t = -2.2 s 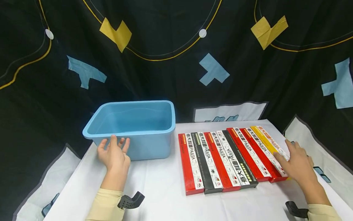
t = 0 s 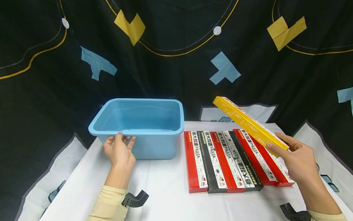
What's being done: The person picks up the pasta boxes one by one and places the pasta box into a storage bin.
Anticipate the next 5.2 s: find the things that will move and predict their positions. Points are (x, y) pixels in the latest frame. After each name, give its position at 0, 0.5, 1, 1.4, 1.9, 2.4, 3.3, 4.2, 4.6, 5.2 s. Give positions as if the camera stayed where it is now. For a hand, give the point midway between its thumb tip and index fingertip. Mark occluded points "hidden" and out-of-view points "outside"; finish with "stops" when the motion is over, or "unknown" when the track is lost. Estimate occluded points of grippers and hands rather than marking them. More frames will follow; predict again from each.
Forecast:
yellow pasta box: (248, 122) (212, 111) (182, 108) (161, 110) (142, 120) (142, 123) (146, 129) stops
right hand: (267, 137) (232, 122) (201, 114) (179, 110) (156, 114) (154, 117) (178, 115) (237, 131) (260, 147) (272, 167)

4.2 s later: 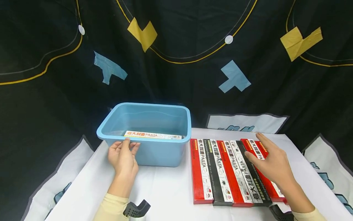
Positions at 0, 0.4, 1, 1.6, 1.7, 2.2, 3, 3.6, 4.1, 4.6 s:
red pasta box: (276, 169) (276, 169) (279, 170) (289, 170) (291, 169) (290, 159) (245, 131) (198, 127) (174, 130) (156, 132)
right hand: (246, 142) (269, 160) (282, 182) (302, 189) (303, 183) (307, 168) (267, 134) (220, 126) (193, 126) (174, 125)

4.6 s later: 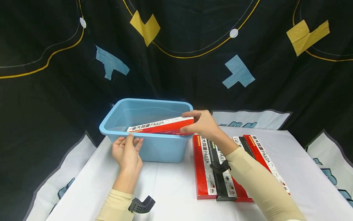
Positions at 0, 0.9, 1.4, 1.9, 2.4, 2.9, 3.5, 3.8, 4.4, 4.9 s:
right hand: (178, 121) (160, 126) (163, 124) (180, 123) (211, 125) (244, 138) (258, 164) (262, 169) (269, 173) (277, 170)

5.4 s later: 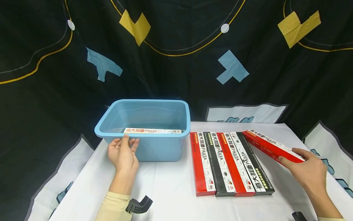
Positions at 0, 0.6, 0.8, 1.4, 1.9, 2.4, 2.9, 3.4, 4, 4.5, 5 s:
red pasta box: (272, 147) (264, 129) (251, 123) (202, 111) (171, 114) (158, 120) (150, 123) (150, 128) stops
right hand: (282, 152) (281, 136) (270, 128) (222, 110) (187, 109) (169, 113) (160, 117) (163, 114) (175, 118) (204, 127) (236, 145)

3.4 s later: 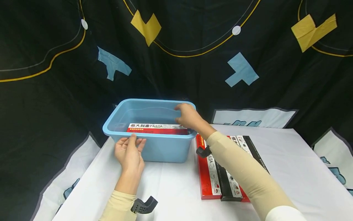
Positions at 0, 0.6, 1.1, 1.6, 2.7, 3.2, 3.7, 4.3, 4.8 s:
black pasta box: (254, 153) (254, 153) (254, 153) (254, 153) (254, 153) (267, 166) (270, 164) (280, 157) (265, 134)
right hand: (171, 114) (183, 120) (212, 129) (244, 149) (264, 184) (272, 183) (275, 176) (291, 158) (285, 137)

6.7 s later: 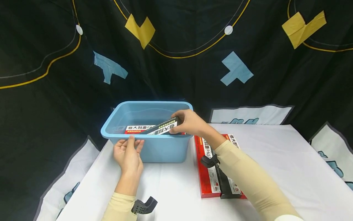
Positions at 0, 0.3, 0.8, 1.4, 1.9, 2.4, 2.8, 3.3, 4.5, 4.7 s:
red pasta box: (232, 145) (232, 145) (232, 145) (232, 145) (232, 145) (232, 145) (232, 145) (245, 159) (259, 144) (253, 139)
right hand: (167, 124) (167, 124) (175, 122) (211, 133) (240, 147) (238, 168) (241, 173) (254, 179) (275, 149) (271, 143)

